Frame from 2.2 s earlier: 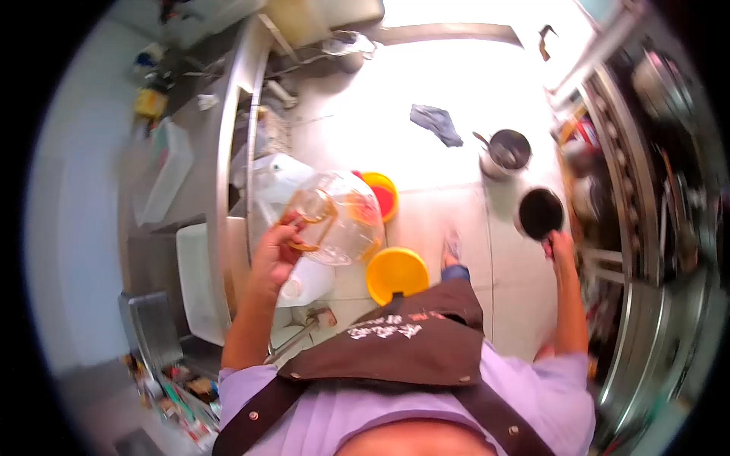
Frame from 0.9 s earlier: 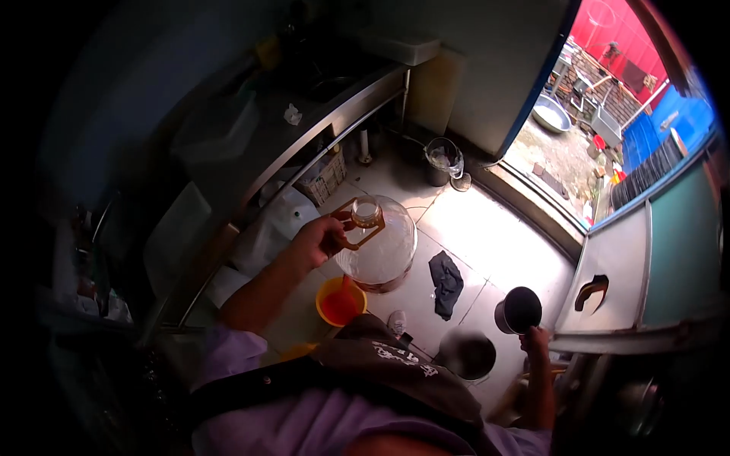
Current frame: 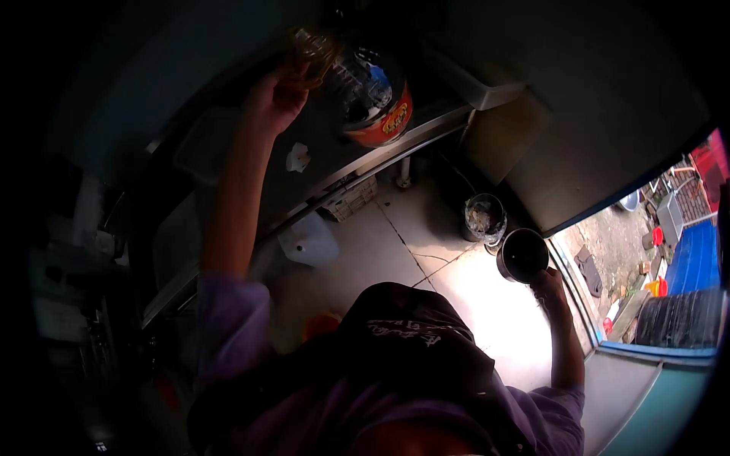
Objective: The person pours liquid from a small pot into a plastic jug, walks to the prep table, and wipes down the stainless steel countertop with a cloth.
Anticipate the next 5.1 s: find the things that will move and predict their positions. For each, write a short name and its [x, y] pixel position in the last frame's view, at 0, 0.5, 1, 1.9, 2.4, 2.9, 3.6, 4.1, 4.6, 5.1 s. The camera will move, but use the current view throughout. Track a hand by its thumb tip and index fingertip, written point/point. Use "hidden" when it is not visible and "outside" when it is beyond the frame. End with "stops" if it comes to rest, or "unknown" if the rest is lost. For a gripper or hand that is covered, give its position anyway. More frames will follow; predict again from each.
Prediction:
clear plastic jug with yellow handle: [363, 91] [336, 42] [319, 50] [325, 68] stops
small steel pot with handle: [522, 255] [483, 129] [420, 60] [346, 25] [331, 30] [328, 31] stops
left hand: [288, 72]/[295, 64] [294, 21]/[296, 20] [300, 40]/[300, 37] [310, 60]/[313, 60] stops
right hand: [537, 272]/[534, 275] [502, 136]/[505, 142] [441, 60]/[441, 63] [360, 22]/[362, 23] [344, 25]/[345, 27] [340, 25]/[342, 28] [337, 24]/[339, 27] stops

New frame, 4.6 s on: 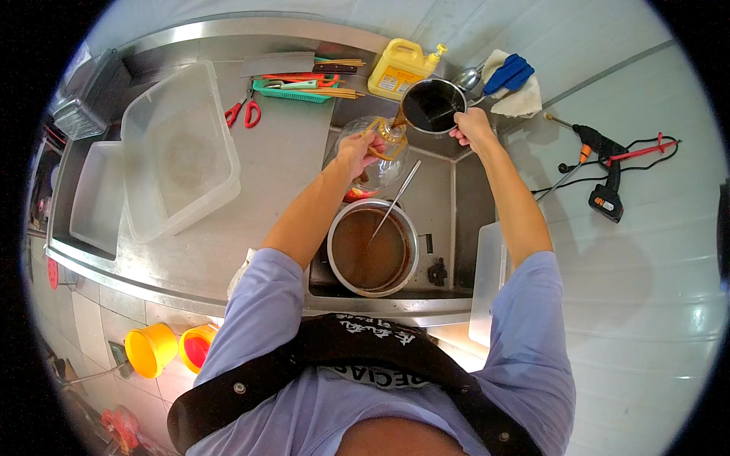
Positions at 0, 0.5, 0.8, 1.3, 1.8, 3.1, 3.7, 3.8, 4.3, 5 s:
right hand: [458, 118]/[452, 122] [458, 115]/[454, 121] [459, 114]/[456, 120] [459, 112]/[457, 118] [458, 112]/[454, 116] [453, 110]/[449, 111] [450, 109]/[453, 106] [450, 109]/[453, 105] [450, 108]/[456, 100] [447, 113]/[443, 114]

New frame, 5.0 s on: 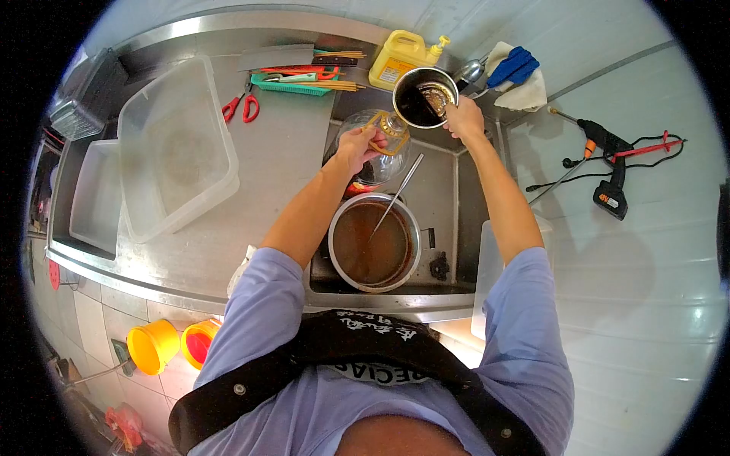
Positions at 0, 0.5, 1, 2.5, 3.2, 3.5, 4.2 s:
small steel pot with handle: [425, 98] [433, 106] [452, 126] [454, 96] [429, 97] stops
right hand: [450, 106]/[445, 107] [451, 116]/[447, 119] [463, 138]/[461, 139] [474, 110]/[469, 115] [453, 110]/[450, 107] [451, 106]/[456, 101] [449, 102]/[463, 89]

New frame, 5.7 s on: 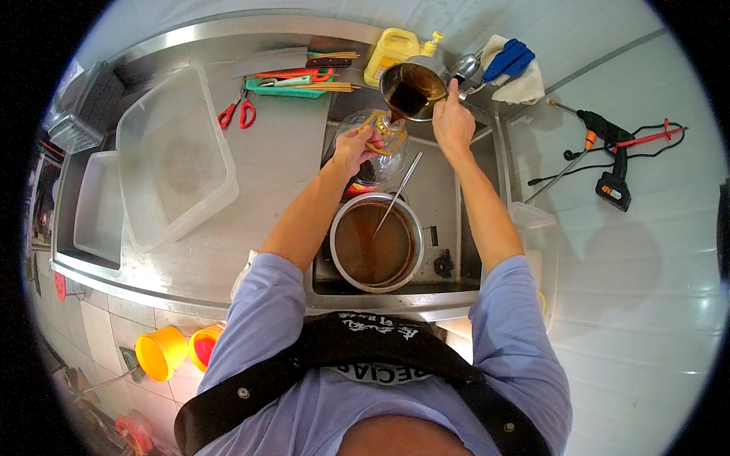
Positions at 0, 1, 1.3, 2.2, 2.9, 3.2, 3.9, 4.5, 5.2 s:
right hand: [441, 102]/[456, 82] [436, 113]/[451, 90] [436, 117]/[451, 95] [434, 124]/[450, 100] [432, 128]/[448, 102] [431, 128]/[450, 104] [434, 128]/[449, 103] stops

